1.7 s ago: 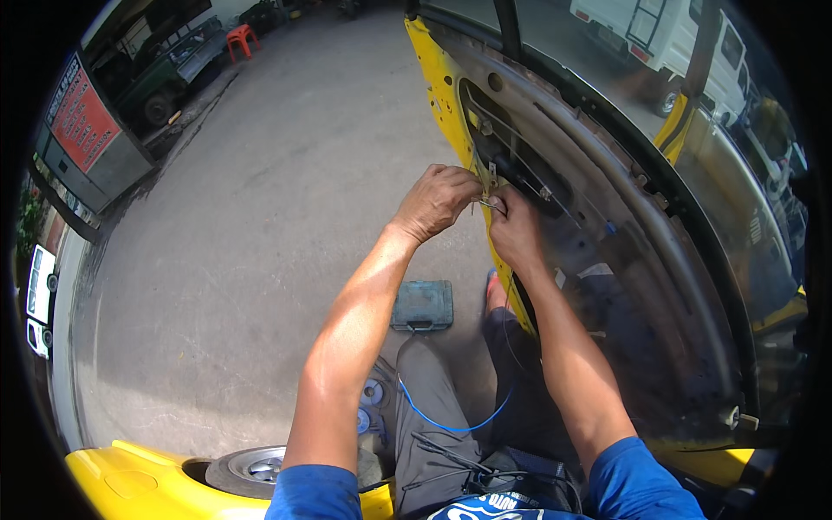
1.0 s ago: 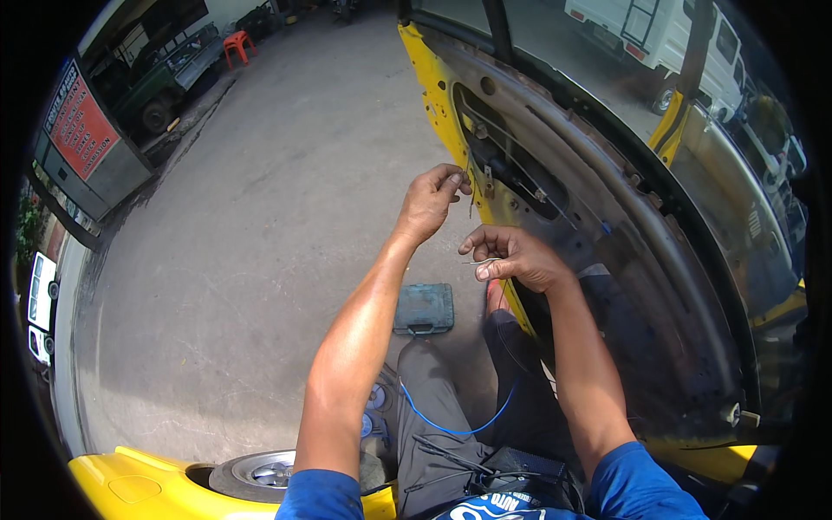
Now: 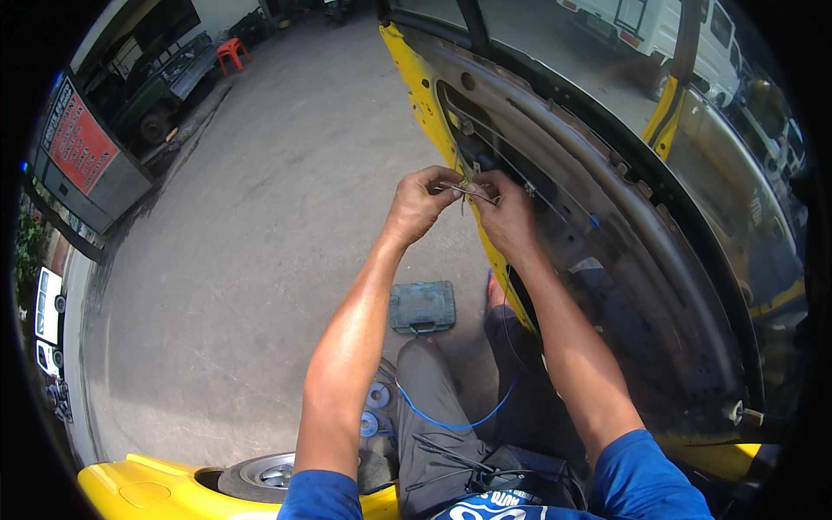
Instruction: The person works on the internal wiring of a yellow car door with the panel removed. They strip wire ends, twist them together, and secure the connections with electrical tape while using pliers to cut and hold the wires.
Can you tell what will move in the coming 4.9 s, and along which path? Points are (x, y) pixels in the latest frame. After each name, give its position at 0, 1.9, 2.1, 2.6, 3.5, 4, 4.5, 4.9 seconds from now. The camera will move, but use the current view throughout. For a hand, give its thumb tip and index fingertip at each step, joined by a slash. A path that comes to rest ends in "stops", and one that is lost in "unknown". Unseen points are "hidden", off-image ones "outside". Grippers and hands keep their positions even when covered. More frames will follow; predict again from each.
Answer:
long black wire: (506, 325) (498, 325) (498, 318) (501, 320) (490, 301) (494, 317) (502, 325) (505, 324)
short door lock wire leads: (462, 174) (453, 169) (449, 157) (462, 170) (452, 166) stops
left hand: (457, 192)/(456, 179) (457, 182)/(460, 185) (445, 173)/(450, 178) (464, 186)/(467, 189) (459, 182)/(462, 187) (443, 180)/(449, 186) (439, 182)/(446, 183) (441, 189)/(441, 184)
right hand: (471, 188)/(477, 184) (465, 200)/(466, 208) (464, 202)/(464, 211) (468, 203)/(466, 204) (465, 199)/(461, 208) (454, 222)/(466, 222) (481, 226)/(476, 222) (482, 218)/(481, 217)

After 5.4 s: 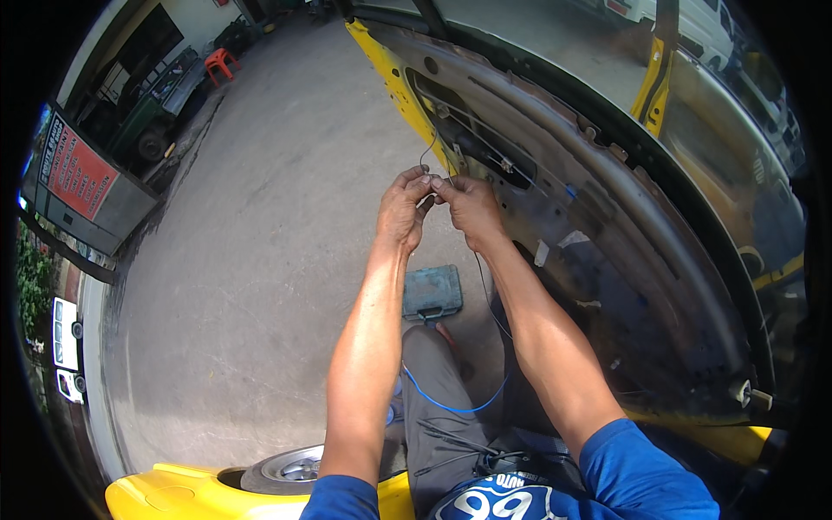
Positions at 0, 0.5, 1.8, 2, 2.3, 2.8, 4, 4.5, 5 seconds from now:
long black wire: (485, 289) (498, 311) (468, 282) (466, 284) (465, 286) (469, 286) (466, 286) (466, 283) (462, 280)
short door lock wire leads: (426, 152) (428, 154) (438, 162) (437, 157) (435, 143) (437, 145) (441, 150) stops
left hand: (427, 175)/(424, 167) (429, 182)/(429, 172) (446, 185)/(444, 188) (435, 179)/(442, 174) (430, 173)/(432, 159) (433, 167)/(435, 158) (438, 169)/(436, 161) (448, 169)/(445, 159) (448, 173)/(444, 162)
right hand: (433, 183)/(436, 197) (451, 197)/(452, 199) (452, 191)/(455, 193) (459, 188)/(460, 189) (461, 187)/(460, 185) (457, 185)/(456, 181) (458, 187)/(459, 183) stops

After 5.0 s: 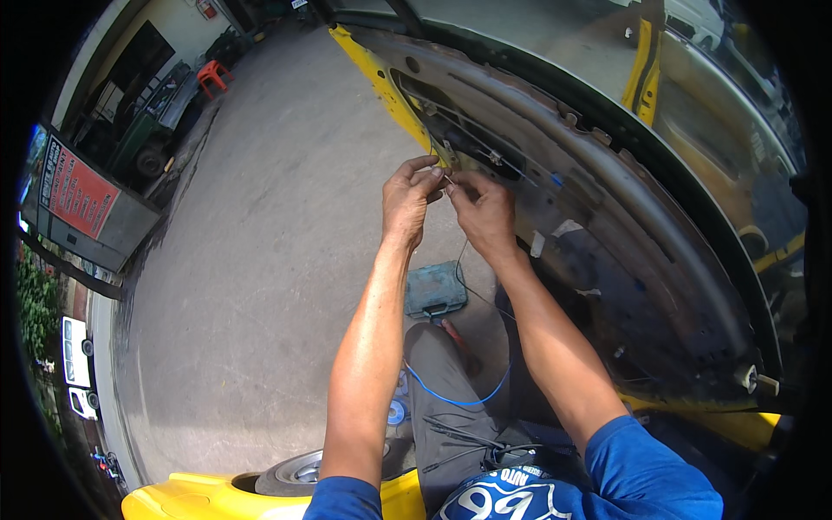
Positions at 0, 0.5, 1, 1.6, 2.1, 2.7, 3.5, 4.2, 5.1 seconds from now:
long black wire: (460, 276) (462, 278) (490, 323) (505, 278) (466, 267) (541, 262) (549, 361) (549, 342) (480, 193)
blue wire: (460, 403) (460, 403) (460, 403) (460, 403) (460, 403) (491, 394) (526, 382) (516, 351) (518, 348)
short door lock wire leads: (433, 147) (430, 156) (428, 158) (422, 157) (426, 153) (440, 179) (440, 179) (440, 179) (450, 157)
left hand: (439, 169)/(436, 159) (444, 184)/(447, 177) (428, 184)/(432, 175) (422, 189)/(420, 173) (424, 184)/(423, 174) (459, 351)/(465, 329) (509, 379)/(505, 364) (467, 303)/(469, 287) (457, 162)/(460, 162)
right hand: (452, 185)/(455, 183) (460, 182)/(453, 175) (462, 277)/(460, 263) (503, 285)/(502, 286) (507, 292)/(499, 292) (581, 290)/(572, 283) (564, 344)/(559, 340) (583, 358)/(577, 353) (484, 203)/(481, 196)

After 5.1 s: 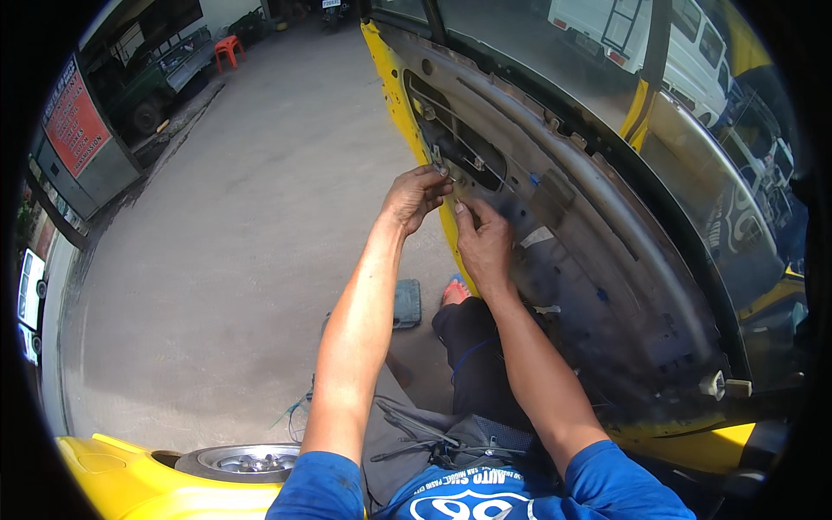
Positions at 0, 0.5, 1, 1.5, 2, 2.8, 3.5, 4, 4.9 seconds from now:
long black wire: (459, 199) (449, 181) (445, 180) (444, 179) (444, 178) (443, 182) (441, 182) (440, 188) (439, 193)
right hand: (461, 208)/(459, 203) (452, 183)/(454, 182) (449, 183)/(448, 182) (449, 184)/(448, 182) (449, 184)/(446, 180) (450, 185)/(451, 182) (443, 187)/(444, 184) (443, 195)/(443, 183) (448, 191)/(449, 174)

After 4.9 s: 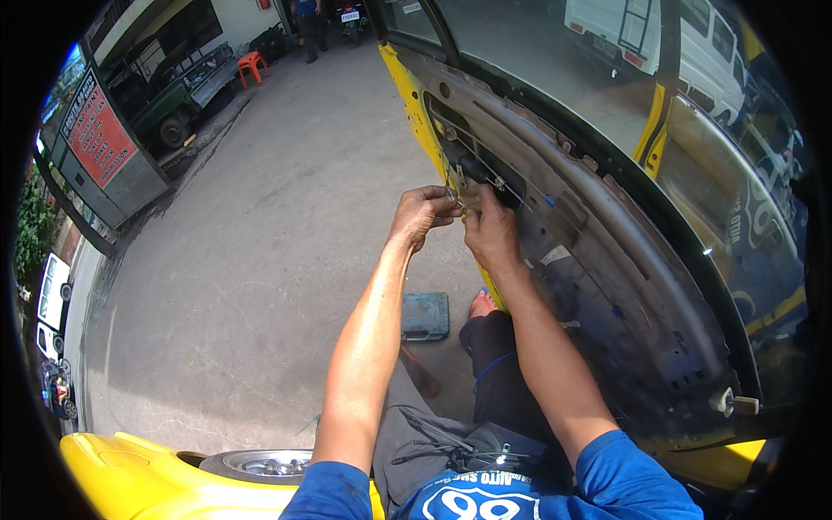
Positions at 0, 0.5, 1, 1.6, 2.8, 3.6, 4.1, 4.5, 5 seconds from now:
long black wire: (463, 211) (465, 211) (461, 214) (462, 213) (462, 213) (474, 233) (549, 375) (615, 418) (580, 443)
short door lock wire leads: (449, 181) (450, 182) (447, 183) (446, 184) (446, 184) (435, 182) (471, 198) stops
left hand: (453, 198)/(454, 195) (452, 195)/(456, 198) (449, 197)/(453, 201) (449, 199)/(453, 201) (446, 199)/(451, 201) (432, 208)/(434, 205) (531, 382)/(538, 357) (584, 437)/(578, 435) (560, 451)/(552, 440)
right hand: (471, 209)/(472, 193) (472, 210)/(472, 192) (469, 216)/(472, 205) (468, 214)/(470, 216) (464, 215)/(468, 215) (470, 234)/(469, 234) (575, 363)/(568, 344) (608, 467)/(617, 437) (600, 444)/(607, 441)

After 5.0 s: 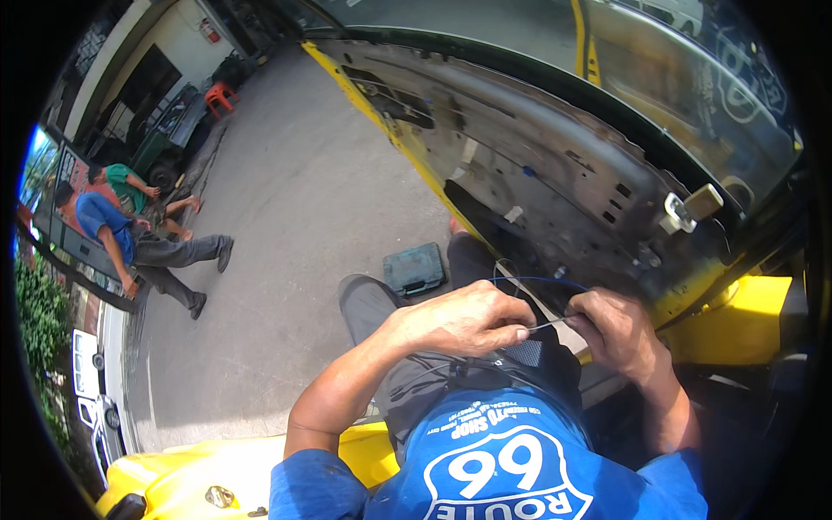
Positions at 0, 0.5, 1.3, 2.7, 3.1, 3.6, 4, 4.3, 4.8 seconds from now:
long black wire: (549, 324) (536, 331) (521, 343) (423, 275) (424, 296) (446, 296) stops
dark cutting pliers: hidden hidden hidden (616, 344) (467, 283) (457, 294) stops
left hand: (526, 334)/(522, 328) (522, 338)/(517, 338) (511, 351)/(499, 348) (422, 285)/(422, 274) (426, 301)/(423, 289) (441, 301)/(439, 293) (444, 301)/(442, 295) stops
right hand: (572, 323)/(577, 315) (545, 335)/(544, 334) (552, 324)/(553, 324) (600, 374)/(585, 358) (455, 304)/(445, 286) (460, 313)/(451, 281) (463, 313)/(455, 294) (465, 315)/(456, 291) (461, 313)/(461, 305)

